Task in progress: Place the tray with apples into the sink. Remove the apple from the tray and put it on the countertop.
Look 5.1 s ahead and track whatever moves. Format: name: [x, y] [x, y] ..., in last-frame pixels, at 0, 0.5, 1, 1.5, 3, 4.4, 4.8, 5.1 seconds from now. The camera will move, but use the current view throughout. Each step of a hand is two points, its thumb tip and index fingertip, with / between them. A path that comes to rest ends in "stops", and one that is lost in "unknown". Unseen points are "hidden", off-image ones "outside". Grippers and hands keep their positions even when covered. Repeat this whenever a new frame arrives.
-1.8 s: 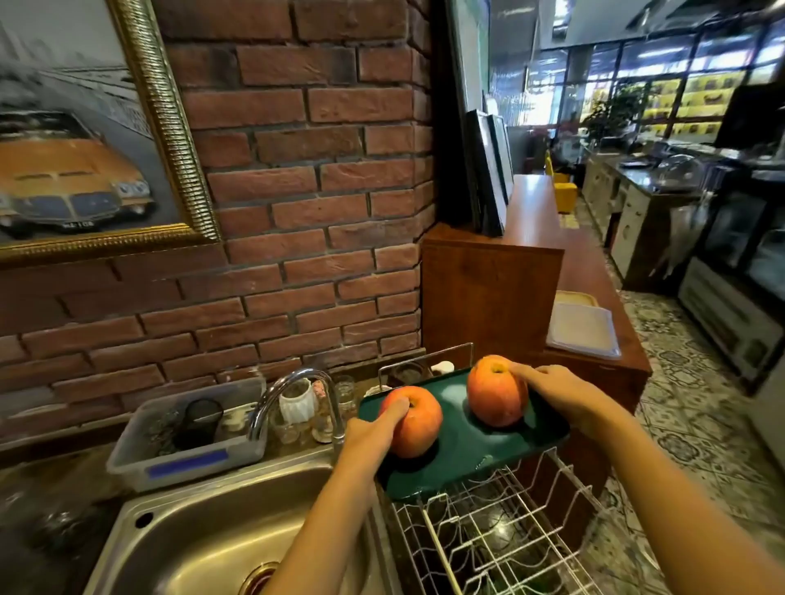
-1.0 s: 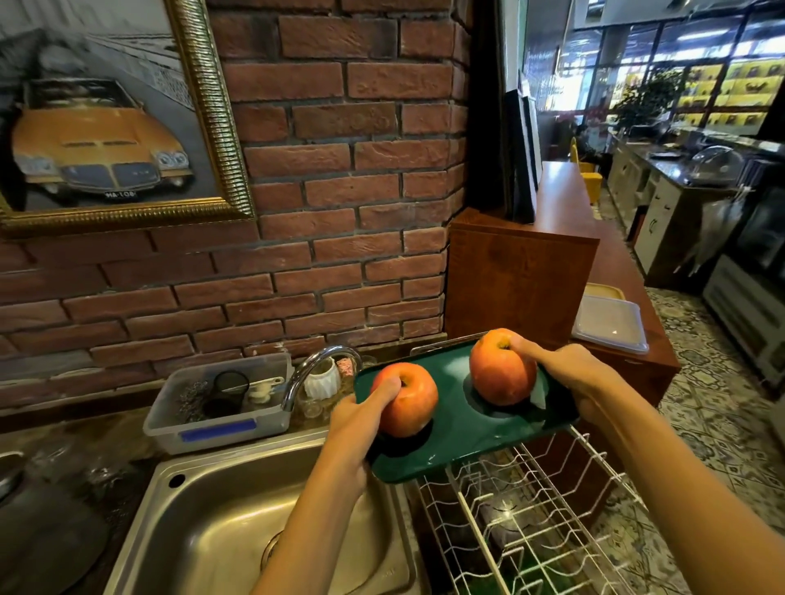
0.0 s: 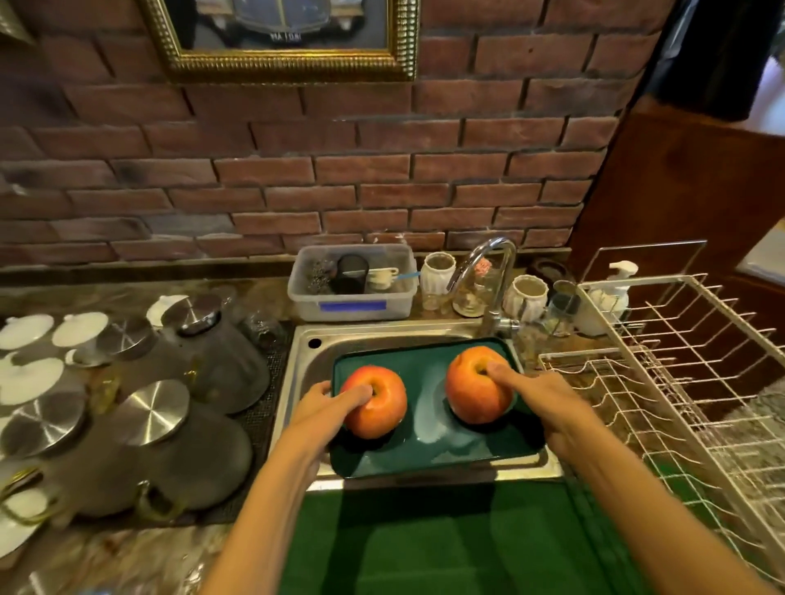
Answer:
dark green rectangular tray: [435, 409] [400, 399] [406, 407] [412, 410] [413, 416] stops
red apple: [374, 401] [354, 397] [368, 407] [377, 408] [380, 413] [282, 490] [275, 494] [275, 494]
orange-red apple: [480, 385] [436, 387] [436, 399] [441, 405] stops
left hand: [370, 384]/[348, 378] [357, 385]/[334, 379] [373, 397]/[351, 389] [382, 403]/[368, 393] [401, 425]/[371, 392] [312, 503]/[260, 458] [396, 409]/[363, 371] [457, 409]/[427, 372]
right hand: [483, 366]/[499, 389] [437, 371]/[466, 380] [437, 391]/[455, 394] [442, 396]/[461, 401] [496, 490]/[507, 459] [486, 473]/[499, 445] [495, 474]/[508, 466] [495, 485]/[506, 465]

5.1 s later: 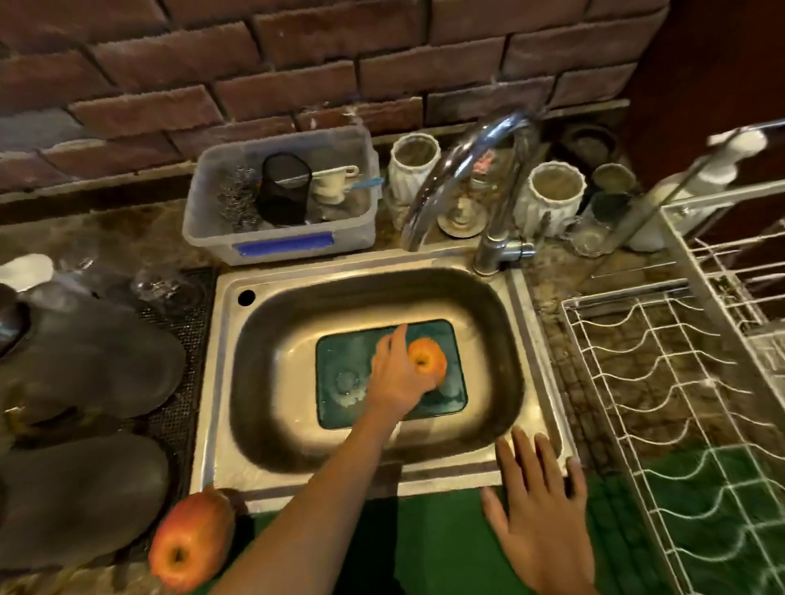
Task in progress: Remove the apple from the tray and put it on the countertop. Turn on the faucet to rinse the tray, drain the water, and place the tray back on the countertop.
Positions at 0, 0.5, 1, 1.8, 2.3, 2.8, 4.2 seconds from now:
orange-red apple: [426, 361] [422, 362] [348, 448] outside outside stops
left hand: [441, 378]/[401, 325] [443, 378]/[415, 335] [362, 485]/[313, 412] outside [269, 549]/[225, 496] [356, 464]/[335, 430] [353, 455]/[334, 417]
right hand: [487, 487]/[504, 448] [485, 488]/[500, 450] [478, 480]/[494, 436] [480, 491]/[512, 455] [492, 490]/[510, 449] [487, 490]/[504, 449] [545, 218]/[532, 234]

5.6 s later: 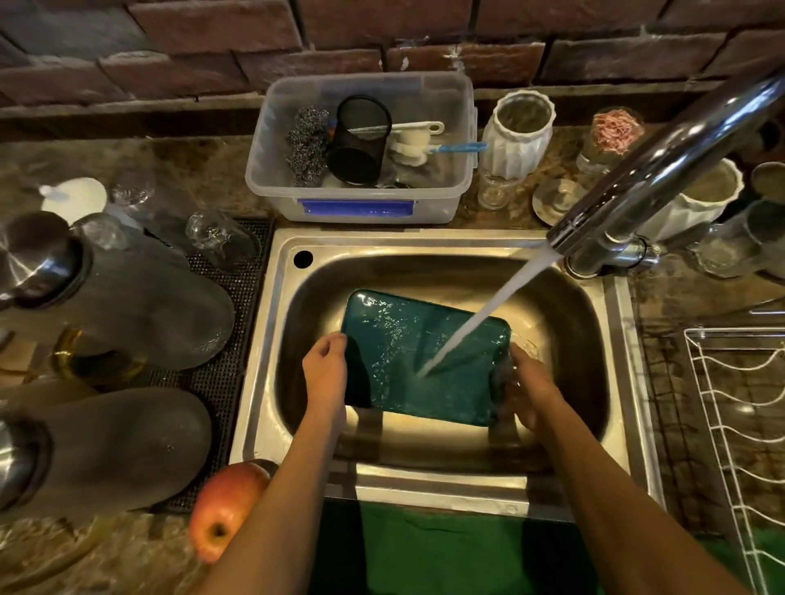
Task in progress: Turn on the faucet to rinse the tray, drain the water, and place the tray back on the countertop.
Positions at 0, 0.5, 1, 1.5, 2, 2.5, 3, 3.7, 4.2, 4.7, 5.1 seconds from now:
dark green rectangular tray: [424, 357] [432, 348] [430, 359] [428, 348] [441, 354] [434, 356] [430, 355] [437, 353] [435, 343] [434, 356] [437, 355]
left hand: [343, 339]/[353, 337] [348, 354]/[355, 358] [359, 340]/[359, 344] [353, 329]/[352, 315] [364, 362]/[372, 370] [360, 332]/[356, 320] [349, 344]/[341, 337] [359, 347]/[344, 333] [363, 320]/[362, 303] [354, 371]/[357, 368] [355, 359]/[346, 349]
right hand: [507, 343]/[489, 357] [510, 305]/[494, 323] [512, 331]/[501, 348] [514, 340]/[502, 343] [516, 300]/[503, 325] [516, 336]/[509, 358] [517, 320]/[504, 343] [525, 316]/[514, 336] [520, 336]/[513, 347] [514, 299]/[496, 317] [523, 316]/[511, 337]

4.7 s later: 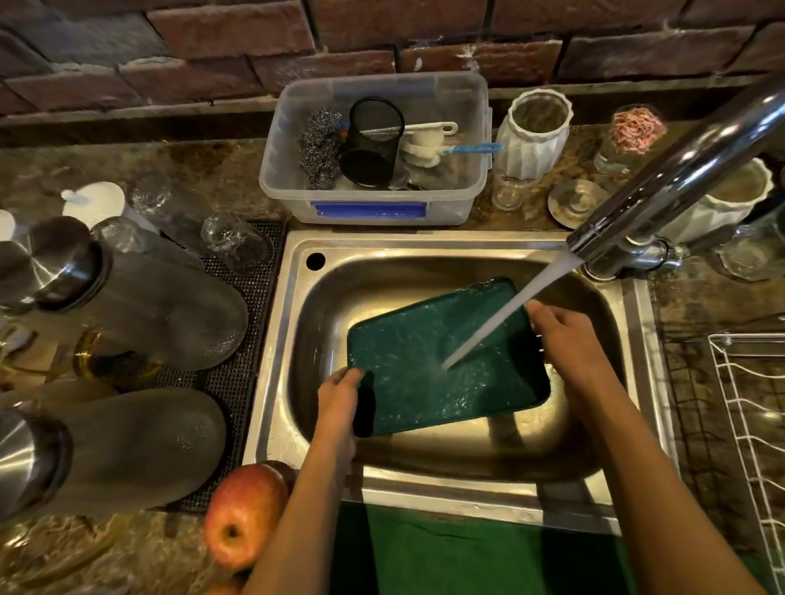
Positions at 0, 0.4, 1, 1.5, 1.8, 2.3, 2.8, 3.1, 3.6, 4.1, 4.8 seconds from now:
dark green rectangular tray: [446, 359] [450, 358] [450, 370] [447, 366] [445, 367] [446, 369] [446, 377] [446, 377] [446, 377] [446, 377] [444, 367]
left hand: [366, 373]/[368, 370] [367, 361]/[358, 351] [375, 361]/[370, 350] [380, 364]/[379, 351] [377, 367]/[380, 356] [384, 381]/[372, 354] [419, 468]/[403, 417] [420, 465]/[403, 412] [419, 467]/[404, 411] [419, 465]/[405, 411] [362, 358]/[357, 350]
right hand: [529, 303]/[510, 320] [539, 320]/[526, 341] [532, 356]/[520, 365] [519, 356]/[511, 362] [518, 358]/[509, 359] [523, 365]/[515, 368] [599, 308]/[595, 302] [707, 248]/[674, 257] [738, 230]/[671, 230] [724, 218]/[676, 219] [530, 366]/[525, 371]

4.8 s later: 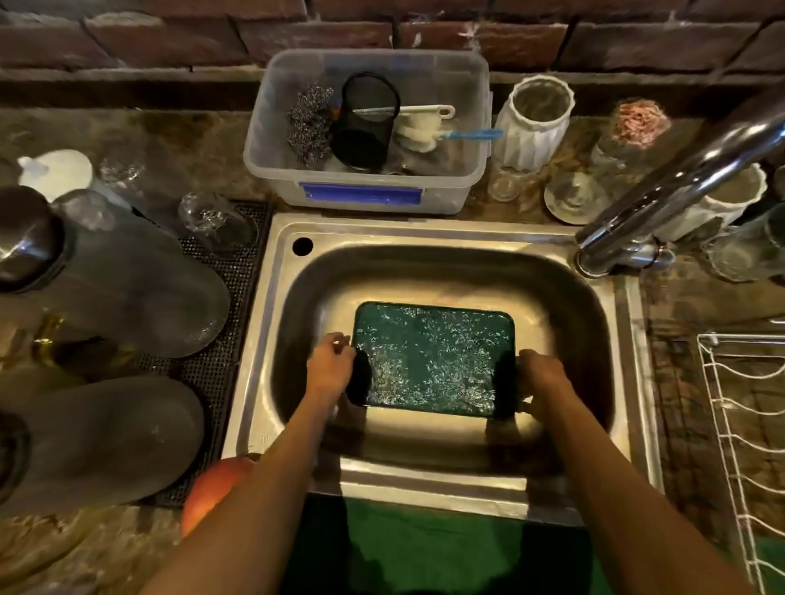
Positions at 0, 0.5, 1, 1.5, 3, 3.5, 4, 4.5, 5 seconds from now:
dark green rectangular tray: [433, 359] [434, 361] [445, 339] [438, 307] [454, 327] [444, 443] [433, 526] stops
left hand: [349, 349]/[344, 340] [353, 354]/[359, 359] [359, 351]/[364, 350] [342, 330]/[349, 322] [300, 382]/[303, 363] [296, 470]/[305, 481] [294, 568]/[308, 576] [292, 590]/[294, 581] outside/[297, 588]
right hand: [519, 361]/[514, 366] [513, 369]/[506, 364] [530, 324]/[526, 322] [541, 299]/[534, 288] [622, 378]/[631, 356] [599, 502]/[587, 495] [565, 586]/outside outside outside

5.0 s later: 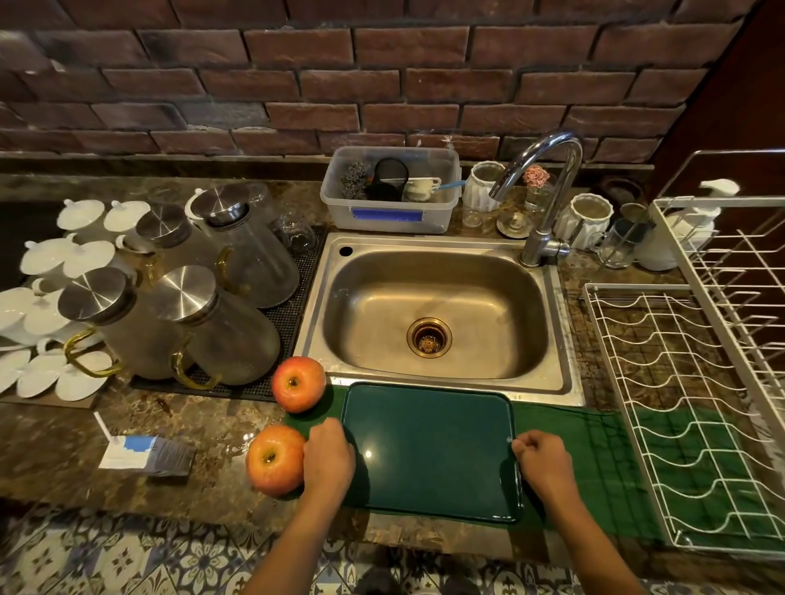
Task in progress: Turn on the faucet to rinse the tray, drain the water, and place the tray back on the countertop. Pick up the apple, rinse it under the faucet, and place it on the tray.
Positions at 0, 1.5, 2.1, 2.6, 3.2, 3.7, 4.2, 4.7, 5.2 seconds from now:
orange-red apple: [276, 460] [271, 446] [340, 285] [454, 224] [459, 214] [463, 213] [473, 236] [468, 230] [475, 245]
chrome faucet lever handle: [563, 248] [563, 248] [563, 248] [563, 248] [568, 244] [570, 230] [570, 216] stops
left hand: [342, 436]/[342, 433] [318, 461]/[252, 440] [369, 330]/[310, 295] [461, 283]/[419, 246] [470, 276]/[429, 240] [479, 268]/[435, 251] [448, 262]/[446, 278] [445, 258]/[457, 257] [471, 265]/[469, 260]
right hand: [517, 444]/[511, 454] [516, 389]/[528, 372] [517, 382]/[528, 360] [552, 299]/[552, 296] [589, 222]/[586, 241] [579, 226]/[582, 233] [470, 256]/[460, 254] [460, 259]/[456, 254] [480, 269]/[459, 278]

